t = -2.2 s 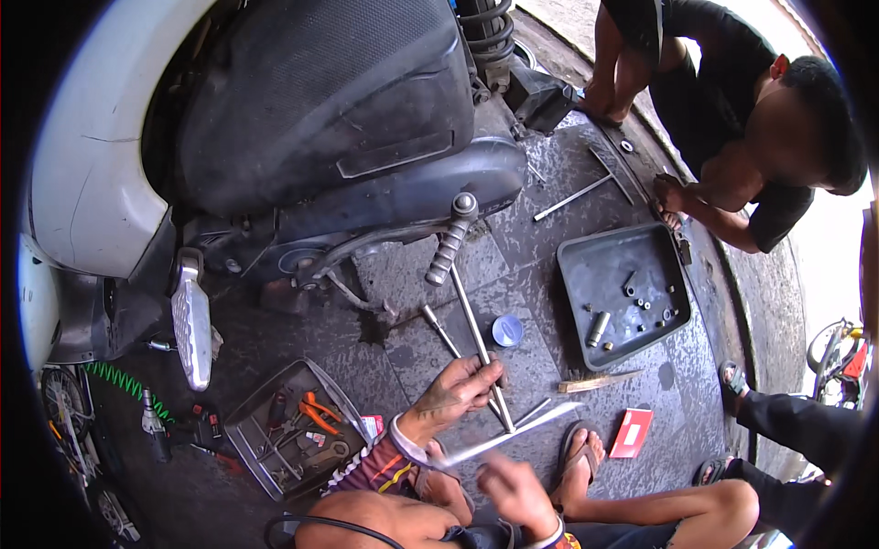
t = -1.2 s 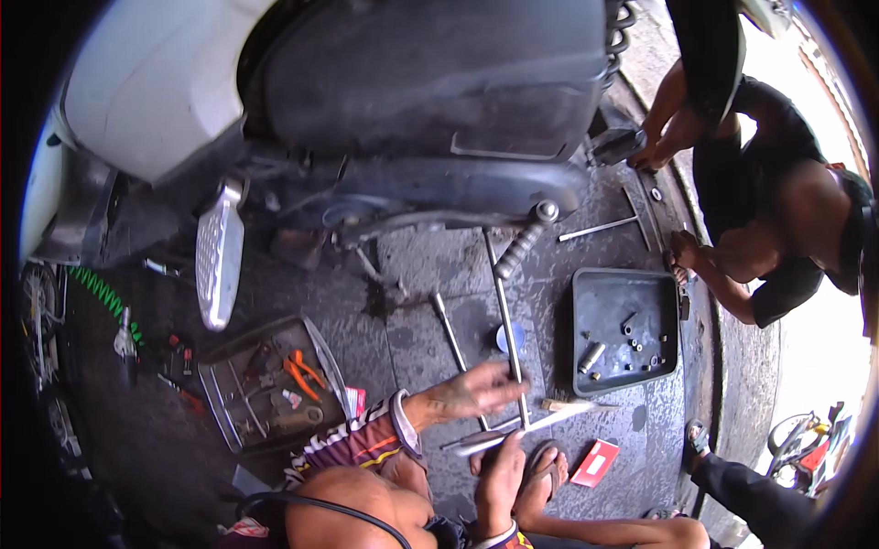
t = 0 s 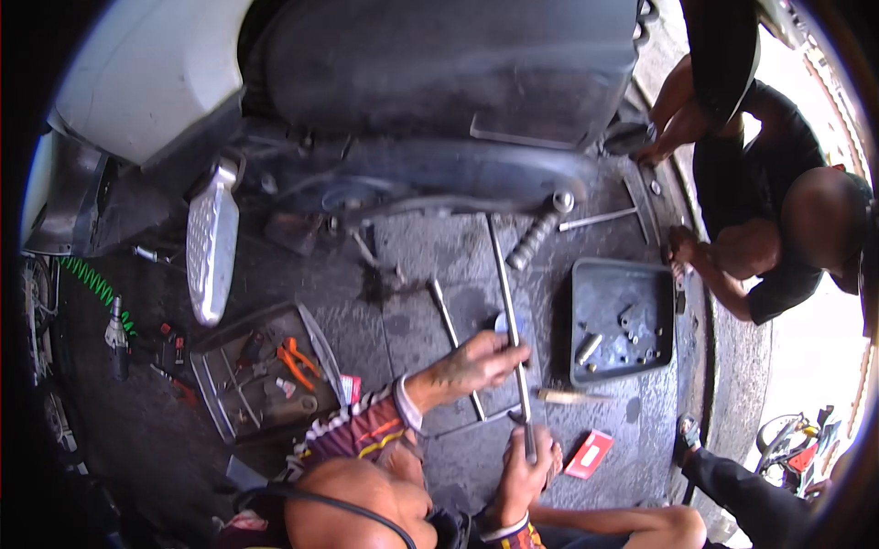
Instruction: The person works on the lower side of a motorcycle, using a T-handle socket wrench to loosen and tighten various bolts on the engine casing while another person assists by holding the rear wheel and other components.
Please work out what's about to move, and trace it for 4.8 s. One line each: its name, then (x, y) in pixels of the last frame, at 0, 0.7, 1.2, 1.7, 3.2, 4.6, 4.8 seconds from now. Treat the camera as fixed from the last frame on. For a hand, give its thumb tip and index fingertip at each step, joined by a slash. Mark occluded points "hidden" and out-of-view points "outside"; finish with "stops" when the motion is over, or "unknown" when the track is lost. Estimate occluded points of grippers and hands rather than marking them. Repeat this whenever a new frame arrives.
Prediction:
long steel T-handle socket wrench: (512, 329) (498, 339) (459, 332) (470, 326) (456, 332) (451, 332) (446, 330)
left hand: (528, 352)/(527, 369) (508, 354)/(510, 379) (473, 342)/(476, 366) (478, 336)/(484, 363) (472, 368)/(474, 386) (469, 363)/(466, 386) (466, 363)/(462, 383)
right hand: (498, 432)/(517, 412) (501, 440)/(495, 423) (473, 431)/(474, 410) (490, 428)/(501, 395) (470, 465)/(491, 421) (484, 423)/(525, 394) (433, 423)/(436, 397)

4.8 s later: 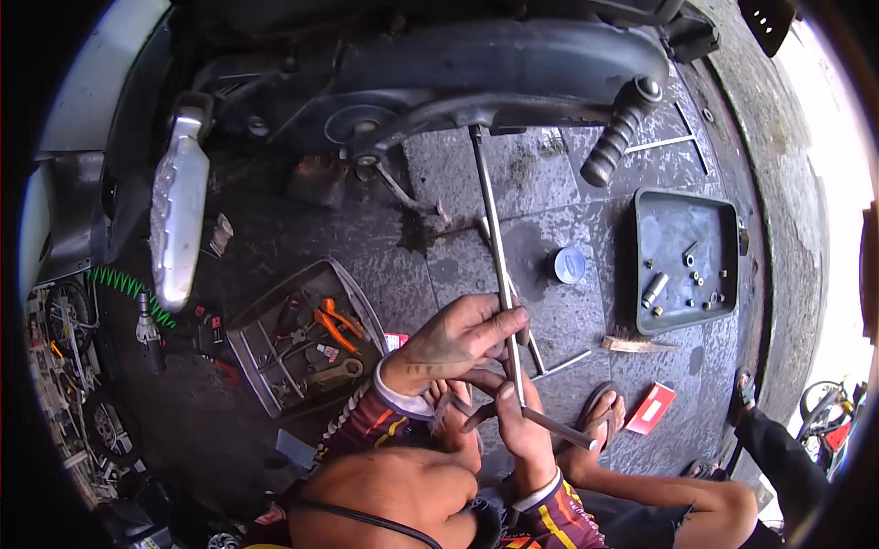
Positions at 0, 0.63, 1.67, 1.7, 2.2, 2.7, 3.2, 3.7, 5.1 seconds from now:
long steel T-handle socket wrench: (501, 274) (497, 274) (500, 274) (499, 278) (487, 269) (476, 268) (469, 259) (498, 268) (517, 307)
left hand: (527, 314)/(523, 339) (523, 296)/(519, 322) (489, 282)/(509, 310) (481, 292)/(505, 314) (488, 381)/(475, 384) (467, 388)/(463, 387) (614, 421)/(616, 401) (448, 335)/(467, 362) (561, 494)/(575, 458)
right hand: (489, 385)/(493, 352) (565, 380)/(590, 366) (534, 350)/(504, 363) (537, 350)/(506, 365) (629, 336)/(630, 313) (529, 393)/(522, 342) (480, 366)/(488, 331) (530, 362)/(538, 314) (510, 359)/(525, 314)

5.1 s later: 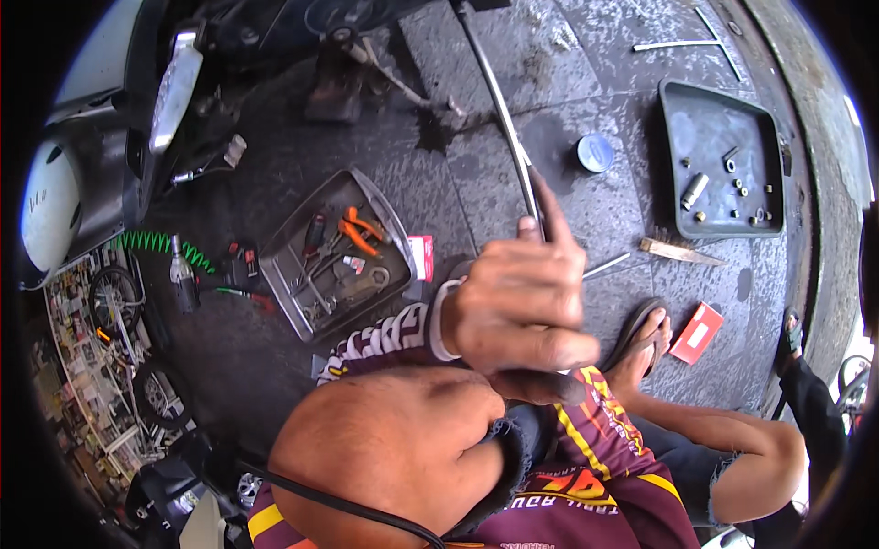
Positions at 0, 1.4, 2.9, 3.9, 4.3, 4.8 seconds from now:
long steel T-handle socket wrench: (516, 154) (542, 130) (523, 123) (538, 115) (508, 117) (476, 106)
left hand: (576, 386)/(594, 335) (675, 285)/(653, 231) (667, 280)/(657, 256) (482, 200)/(504, 221) (553, 315)/(542, 310) (555, 242)/(547, 236)
right hand: (524, 229)/(541, 183) (587, 260)/(573, 221) (564, 236)/(557, 217) (705, 234)/(716, 192) (600, 203)/(595, 188) (534, 257)/(519, 235)

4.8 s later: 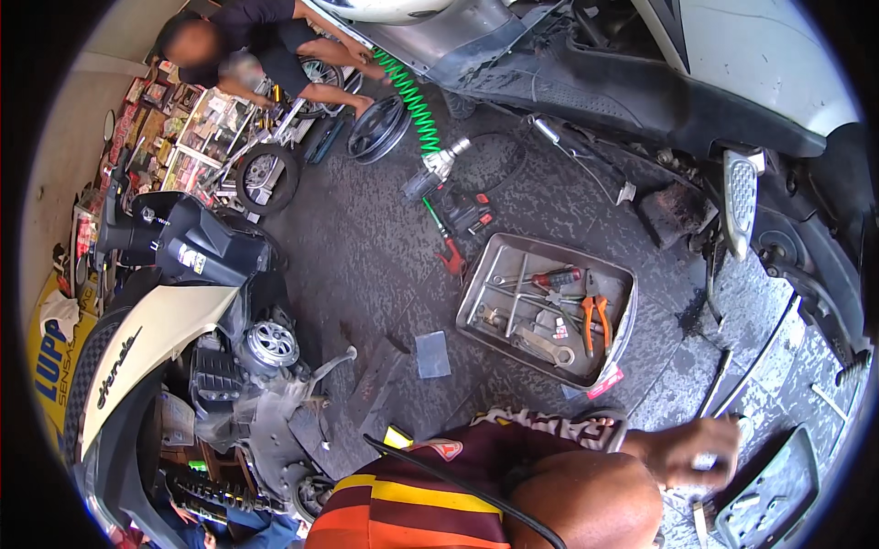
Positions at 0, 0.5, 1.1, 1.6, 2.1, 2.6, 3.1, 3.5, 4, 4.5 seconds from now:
long steel T-handle socket wrench: (754, 365) (758, 389) (754, 375) (747, 390) (749, 391) (744, 393) (735, 406) (737, 412) (739, 405) (754, 401)
left hand: (717, 480)/(713, 471) (677, 380)/(685, 413) (694, 523)/(673, 512) (671, 386)/(682, 404) (661, 400)/(638, 441) (668, 515)/(672, 503) (680, 402)/(682, 432) (658, 383)/(667, 413) outside/(713, 543) (717, 403)/(717, 400)
right hand: (677, 462)/(683, 441) (721, 469)/(719, 448) (657, 475)/(652, 461) (713, 457)/(716, 434) (723, 474)/(727, 464) (673, 461)/(679, 443) (719, 458)/(727, 437) (753, 523)/(778, 507) (689, 422)/(692, 409) (700, 477)/(712, 457)

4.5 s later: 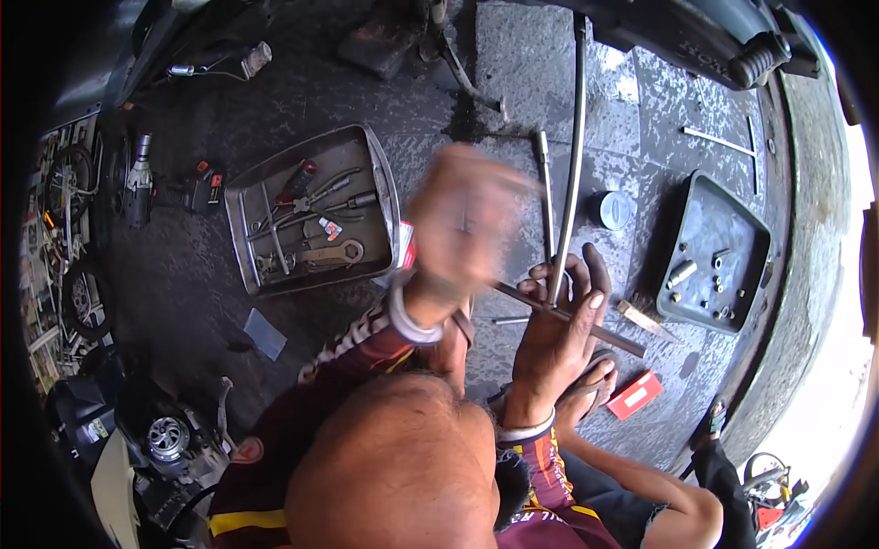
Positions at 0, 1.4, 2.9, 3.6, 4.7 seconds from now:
left hand: (502, 208)/(509, 202) (571, 204)/(568, 221) (603, 220)/(590, 239) (583, 207)/(573, 237) (580, 190)/(561, 218)
right hand: (572, 298)/(573, 262) (608, 318)/(580, 299) (557, 298)/(611, 271) (584, 305)/(535, 329) (593, 298)/(539, 328)

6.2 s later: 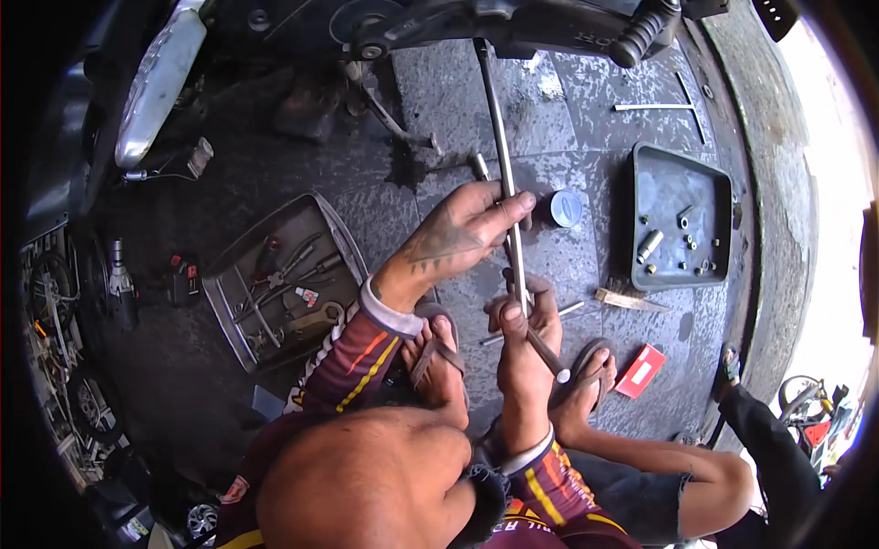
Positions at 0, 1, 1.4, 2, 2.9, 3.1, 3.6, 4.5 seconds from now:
long steel T-handle socket wrench: (508, 192) (658, 213) (693, 158) (671, 159) (664, 167) (697, 170) (692, 166) (703, 170)
left hand: (535, 201)/(525, 225) (671, 262)/(649, 284) (721, 193)/(707, 235) (730, 265)/(713, 302) (704, 299)/(690, 314) (725, 286)/(709, 306) (714, 225)/(699, 248) (723, 281)/(701, 299)
right hand: (512, 297)/(509, 282) (622, 346)/(609, 327) (683, 306)/(673, 289) (730, 319)/(685, 338) (644, 425)/(637, 392) (645, 392)/(659, 351) (677, 362)/(709, 305) (737, 346)/(672, 304)

